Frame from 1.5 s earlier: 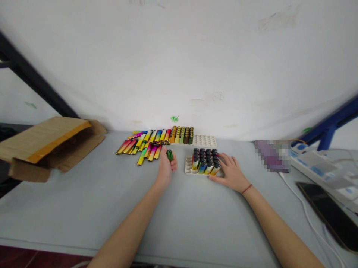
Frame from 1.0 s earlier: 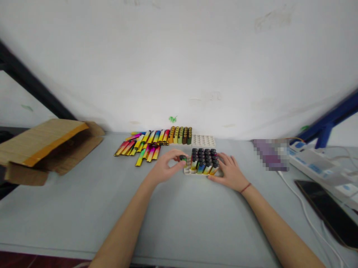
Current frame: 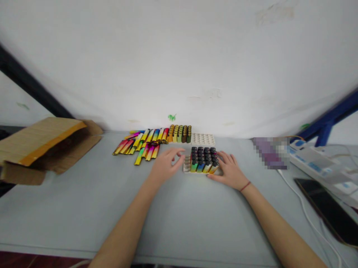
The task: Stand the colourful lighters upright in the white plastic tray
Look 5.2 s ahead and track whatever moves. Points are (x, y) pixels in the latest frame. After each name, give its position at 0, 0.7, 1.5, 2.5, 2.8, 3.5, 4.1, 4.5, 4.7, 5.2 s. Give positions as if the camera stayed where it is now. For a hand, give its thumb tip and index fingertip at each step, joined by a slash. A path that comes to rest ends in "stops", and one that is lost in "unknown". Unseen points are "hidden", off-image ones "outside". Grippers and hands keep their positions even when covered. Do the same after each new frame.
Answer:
red and gold lighter: (156, 151) (158, 148) (169, 148) (168, 155) (167, 155) (168, 154) (180, 151) (185, 153) stops
left hand: (182, 157)/(184, 153) (162, 154)/(162, 152) (167, 147)/(170, 149) (166, 149)/(169, 158) (164, 148)/(168, 158) (165, 145)/(172, 154) (179, 150)/(180, 146) (184, 153)/(184, 147) (183, 154)/(182, 145) (171, 153)/(176, 143)

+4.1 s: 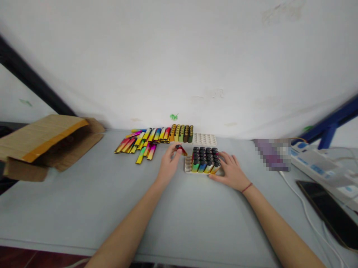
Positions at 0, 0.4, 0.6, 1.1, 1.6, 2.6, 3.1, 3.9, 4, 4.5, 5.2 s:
magenta and gold lighter: (152, 151) (152, 151) (152, 151) (152, 151) (162, 152) (171, 154) (169, 153) (167, 153) (167, 154) (167, 154) (187, 154)
left hand: (181, 150)/(181, 145) (185, 153)/(185, 147) (185, 154)/(183, 145) (173, 153)/(178, 143) (163, 152)/(159, 153) (169, 143)/(175, 149) (168, 143)/(171, 156) (164, 142)/(169, 157) (165, 145)/(169, 158) (163, 145)/(171, 155) (187, 156)/(190, 151)

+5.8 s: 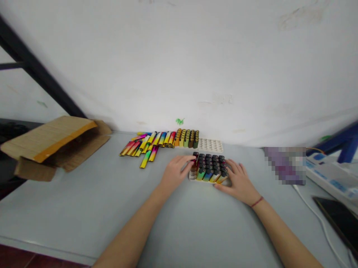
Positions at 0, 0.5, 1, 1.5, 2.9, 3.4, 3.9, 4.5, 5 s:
magenta and gold lighter: (154, 153) (154, 153) (157, 151) (164, 156) (172, 161) (171, 161) (181, 156) (192, 164) (194, 165)
left hand: (192, 164)/(196, 159) (190, 163)/(196, 154) (159, 152)/(157, 152) (166, 156)/(166, 152) (166, 150)/(175, 165) (169, 151)/(173, 163) (185, 155)/(186, 153) (191, 165)/(192, 159) (194, 167)/(194, 162)

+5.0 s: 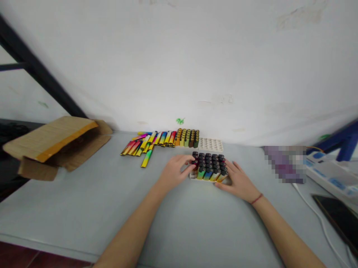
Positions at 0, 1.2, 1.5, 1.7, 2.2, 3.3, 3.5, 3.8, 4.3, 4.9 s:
green and yellow lighter: (147, 158) (169, 156) (174, 159) (177, 159) (178, 158) (172, 158) (172, 158) (173, 157) (177, 152) (192, 167)
left hand: (194, 166)/(195, 161) (168, 150)/(170, 156) (174, 146)/(179, 155) (177, 145)/(181, 155) (178, 147)/(182, 150) (169, 148)/(173, 163) (170, 149)/(173, 162) (171, 149)/(174, 162) (180, 151)/(180, 153) (191, 168)/(192, 164)

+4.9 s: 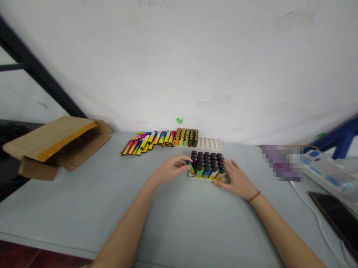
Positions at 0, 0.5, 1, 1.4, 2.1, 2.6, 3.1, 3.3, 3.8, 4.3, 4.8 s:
red and gold lighter: (126, 147) (126, 147) (126, 147) (129, 145) (152, 139) (165, 151) (170, 160) (171, 158) (172, 158) (171, 158) (174, 155)
left hand: (190, 167)/(191, 163) (192, 168)/(192, 165) (164, 148)/(166, 145) (136, 148)/(132, 148) (153, 140)/(153, 139) (170, 152)/(168, 150) (168, 146)/(173, 160) (170, 148)/(172, 161) (171, 149)/(173, 161) (170, 150)/(173, 161) (174, 147)/(176, 151)

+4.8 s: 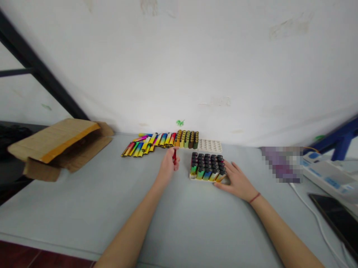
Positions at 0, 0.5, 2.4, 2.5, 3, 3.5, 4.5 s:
green and yellow lighter: (200, 173) (200, 173) (229, 156) (223, 153) (207, 145) stops
red and gold lighter: (175, 156) (189, 168) (223, 153) (217, 151) (202, 144) stops
white plastic tray with black-topped lighters: (208, 170) (208, 170) (236, 157) (230, 154) (212, 144) stops
empty white plastic tray: (210, 145) (210, 145) (204, 175) (204, 174) (204, 175) (205, 172) (205, 175)
bunch of rainbow lighters: (135, 149) (135, 149) (135, 149) (135, 149) (135, 149) (135, 149) (146, 169)
left hand: (174, 149)/(177, 153) (185, 169)/(187, 163) (202, 187)/(208, 182) (203, 187)/(209, 182) (202, 186)/(210, 180) (183, 160)/(186, 154) (153, 172)/(150, 161)
right hand: (214, 184)/(215, 163) (213, 184)/(214, 163) (237, 170)/(240, 162) (232, 167)/(233, 160) (217, 154)/(218, 150) (210, 175)/(215, 157) (208, 188)/(209, 167)

